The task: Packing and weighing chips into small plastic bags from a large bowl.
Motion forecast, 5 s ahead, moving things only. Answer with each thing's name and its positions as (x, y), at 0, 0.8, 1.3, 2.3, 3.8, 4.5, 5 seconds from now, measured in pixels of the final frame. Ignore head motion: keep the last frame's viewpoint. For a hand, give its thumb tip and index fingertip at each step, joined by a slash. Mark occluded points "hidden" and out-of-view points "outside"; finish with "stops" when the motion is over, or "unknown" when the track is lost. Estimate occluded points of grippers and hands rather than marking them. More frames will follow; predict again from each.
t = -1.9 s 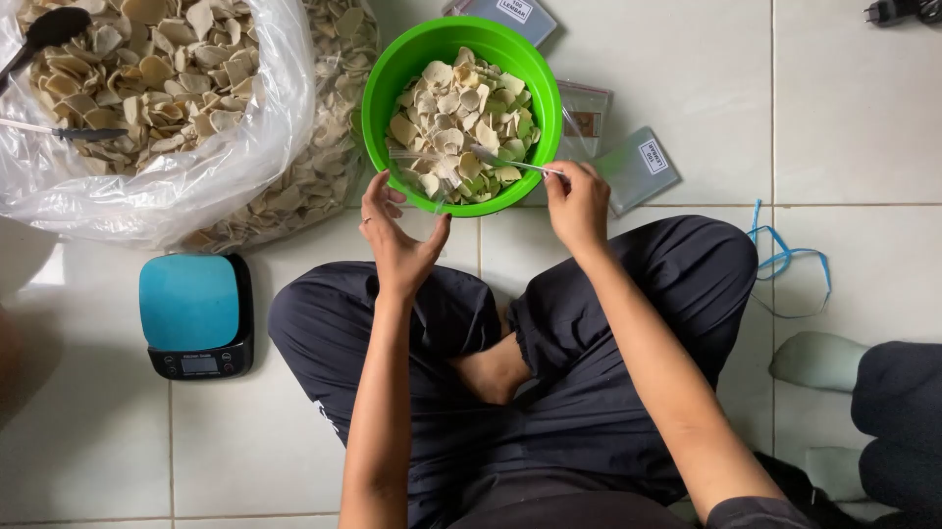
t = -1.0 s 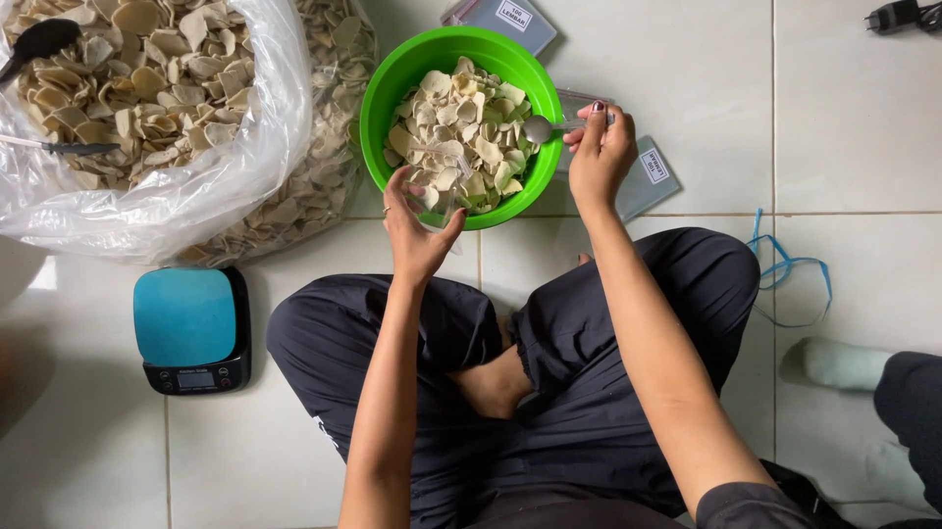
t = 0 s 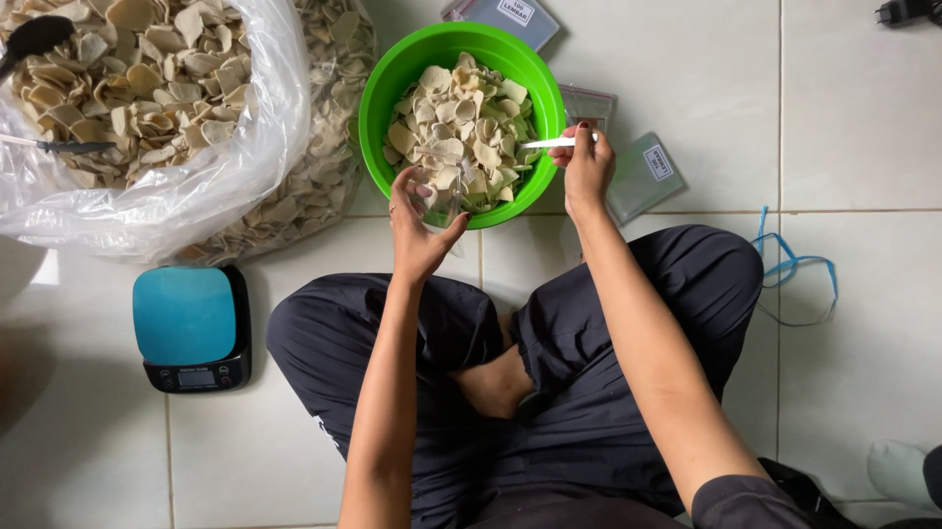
metal spoon: (548, 143) (543, 135) (532, 127) (560, 106) (514, 127) (531, 106) (538, 158)
small clear zip bag: (442, 193) (441, 193) (441, 192) (444, 169) (465, 161) (458, 154) (452, 142)
left hand: (464, 217)/(411, 169) (466, 216)/(410, 165) (466, 218)/(412, 168) (463, 201)/(418, 142) (485, 176)/(432, 135) (438, 148)/(447, 146) (414, 138)/(420, 128)
right hand: (585, 125)/(567, 136) (592, 126)/(573, 127) (576, 117)/(558, 120) (609, 86)/(590, 95) (549, 103)/(537, 110) (584, 55)/(563, 70) (491, 179)/(497, 129)

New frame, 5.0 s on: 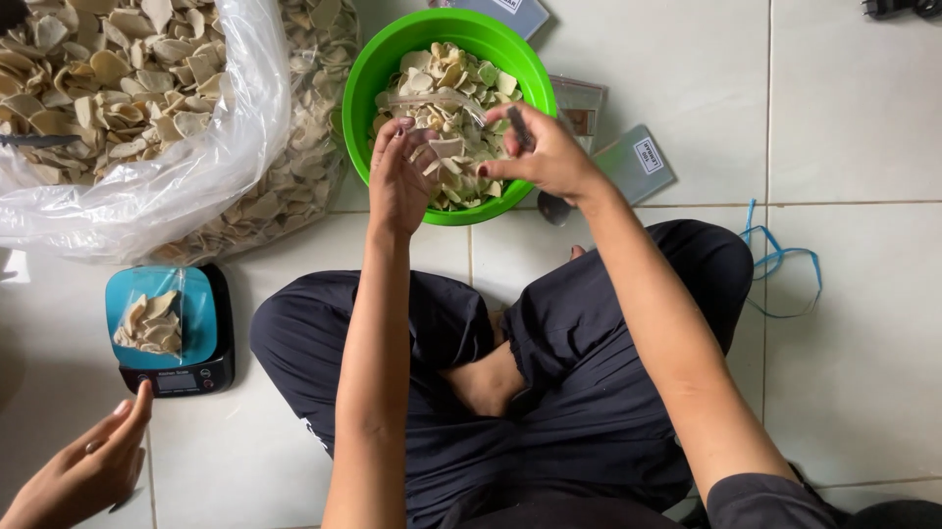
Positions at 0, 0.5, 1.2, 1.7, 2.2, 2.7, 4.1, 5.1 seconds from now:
metal spoon: (530, 153) (509, 183) (536, 190) (558, 170) (579, 151) (575, 143) (485, 102) (476, 118)
small clear zip bag: (442, 135) (452, 134) (453, 149) (456, 145) (466, 142) (457, 143) (408, 133) (401, 143)
left hand: (402, 131)/(409, 121) (399, 139)/(433, 121) (427, 146)/(434, 147) (470, 131)/(430, 134) (447, 155)/(443, 124) (450, 181)/(433, 115) (427, 167)/(382, 134) (431, 172)/(379, 136)
right hand: (482, 174)/(488, 123) (467, 141)/(464, 132) (503, 123)/(507, 129) (500, 121)/(505, 121) (480, 139)/(497, 126) (490, 128)/(492, 118) (520, 84)/(506, 91) (516, 101)/(498, 104)

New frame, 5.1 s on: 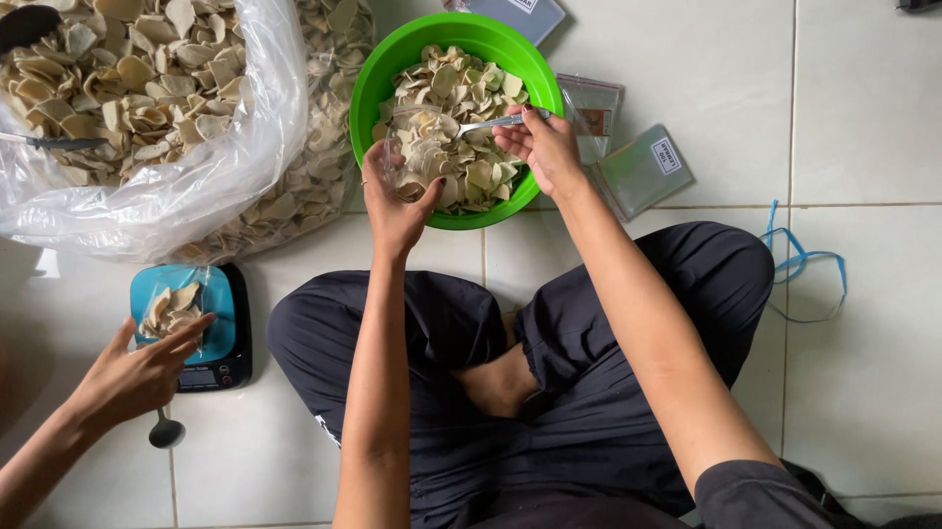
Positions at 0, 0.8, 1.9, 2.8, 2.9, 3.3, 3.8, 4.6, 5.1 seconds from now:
metal spoon: (487, 123) (550, 82) (529, 116) (518, 134) (512, 132) (504, 130) (504, 134) (524, 118) (516, 116)
small clear zip bag: (412, 150) (430, 145) (408, 134) stops
left hand: (442, 179)/(390, 143) (455, 171)/(409, 122) (432, 173)/(380, 138) (427, 173)/(371, 134) (429, 173)/(374, 134) (432, 169)/(370, 127) (417, 175)/(371, 138) stops
right hand: (528, 106)/(509, 110) (611, 52)/(589, 61) (549, 104)/(539, 108) (552, 113)/(535, 119) (543, 113)/(528, 119) (548, 109)/(532, 115) (529, 115)/(516, 122) (568, 105)/(555, 107) (542, 103)/(533, 105)

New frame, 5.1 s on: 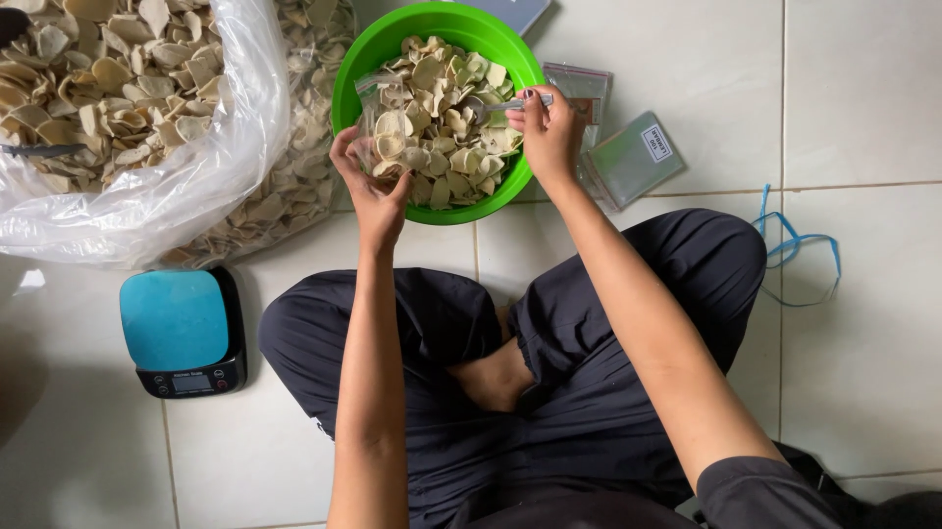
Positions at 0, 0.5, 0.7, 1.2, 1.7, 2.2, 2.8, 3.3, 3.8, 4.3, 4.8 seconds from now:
metal spoon: (505, 106) (501, 125) (503, 125) (523, 103) (532, 74) (506, 93) (507, 91) (482, 107) (553, 78) (529, 107) (513, 119)
small clear zip bag: (387, 128) (385, 128) (385, 130) (390, 133) (412, 139) (430, 124) (414, 130) (422, 149) (403, 151) (408, 155) (411, 157)
left hand: (407, 169)/(357, 134) (408, 173)/(351, 131) (413, 171)/(349, 131) (421, 163)/(357, 133) (444, 165)/(383, 123) (428, 162)/(397, 113) (398, 156)/(402, 118) (387, 140)/(418, 128) (369, 157)/(391, 136) (363, 154)/(394, 144) (372, 159)/(390, 146)
right hand: (530, 92)/(521, 95) (533, 106)/(518, 111) (537, 106)/(522, 112) (566, 88)/(552, 90) (582, 44)/(564, 51) (526, 78)/(514, 80) (551, 70)/(535, 73) (523, 97)/(511, 98) (583, 71)/(572, 68) (563, 92)/(549, 92) (543, 98)/(532, 101)

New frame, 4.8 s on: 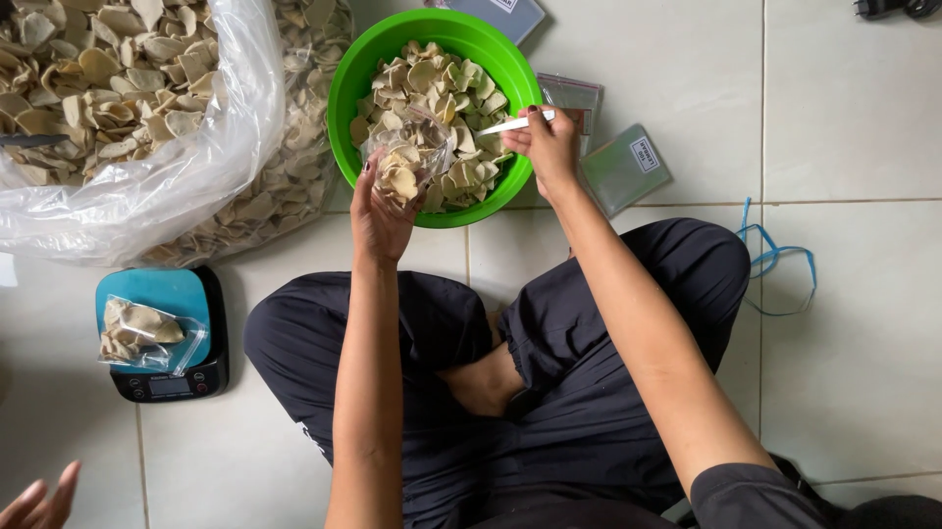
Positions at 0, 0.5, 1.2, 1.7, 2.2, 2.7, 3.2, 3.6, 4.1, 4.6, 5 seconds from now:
metal spoon: (506, 126) (496, 122) (533, 94) (541, 68) (522, 107) (490, 120) (482, 116) (512, 100) (567, 86) (535, 99) (509, 123)
small clear zip bag: (406, 160) (406, 161) (410, 159) (414, 156) (386, 151) (387, 153) (389, 148) (393, 145) (421, 132) (441, 134) (439, 140)
left hand: (367, 161)/(385, 149) (366, 163)/(383, 151) (381, 155)/(390, 140) (396, 162)/(407, 145) (367, 160)/(365, 146) (361, 167)/(360, 150) (363, 167)/(361, 147) (370, 160)/(369, 140) (401, 150)/(410, 135) (416, 144)/(423, 121) (423, 139)/(417, 116)
right hand: (536, 108)/(525, 110) (537, 105)/(523, 110) (585, 70)/(566, 73) (605, 61)/(585, 57) (553, 105)/(542, 99) (527, 111)/(513, 111) (528, 110)/(514, 110) (561, 98)/(547, 96) (631, 80)/(610, 81) (585, 96)/(566, 90) (547, 116)/(532, 111)

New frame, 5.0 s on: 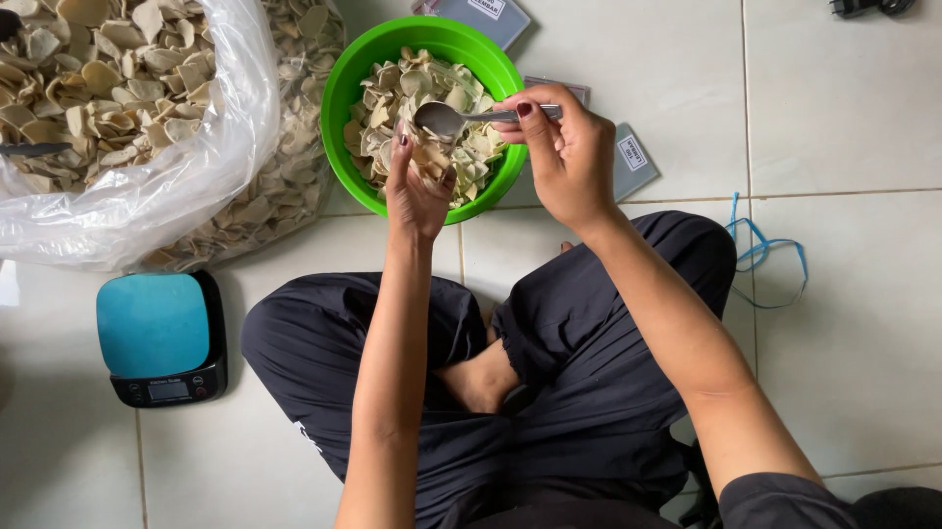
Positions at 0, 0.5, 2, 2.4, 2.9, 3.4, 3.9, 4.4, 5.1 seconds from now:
metal spoon: (487, 116) (508, 104) (407, 199) (486, 168) (518, 181) (526, 181) (527, 179) (526, 179) (537, 164)
small clear zip bag: (427, 141) (423, 140) (361, 205) (417, 171) (451, 156) (454, 156) (455, 154) (454, 154) (447, 150)
left hand: (411, 140)/(405, 120) (399, 143)/(414, 126) (391, 239)/(344, 196) (447, 216)/(408, 170) (475, 194)/(444, 161) (471, 185)/(443, 163) (468, 182)/(444, 156) (458, 184)/(439, 162) (449, 177)/(431, 152)
right hand: (521, 107)/(509, 105) (550, 99)/(535, 96) (381, 201)/(380, 208) (451, 169)/(454, 171) (470, 160)/(472, 150) (471, 162)/(475, 144) (476, 155)/(479, 148) (473, 156)/(476, 145) (497, 131)/(494, 131)

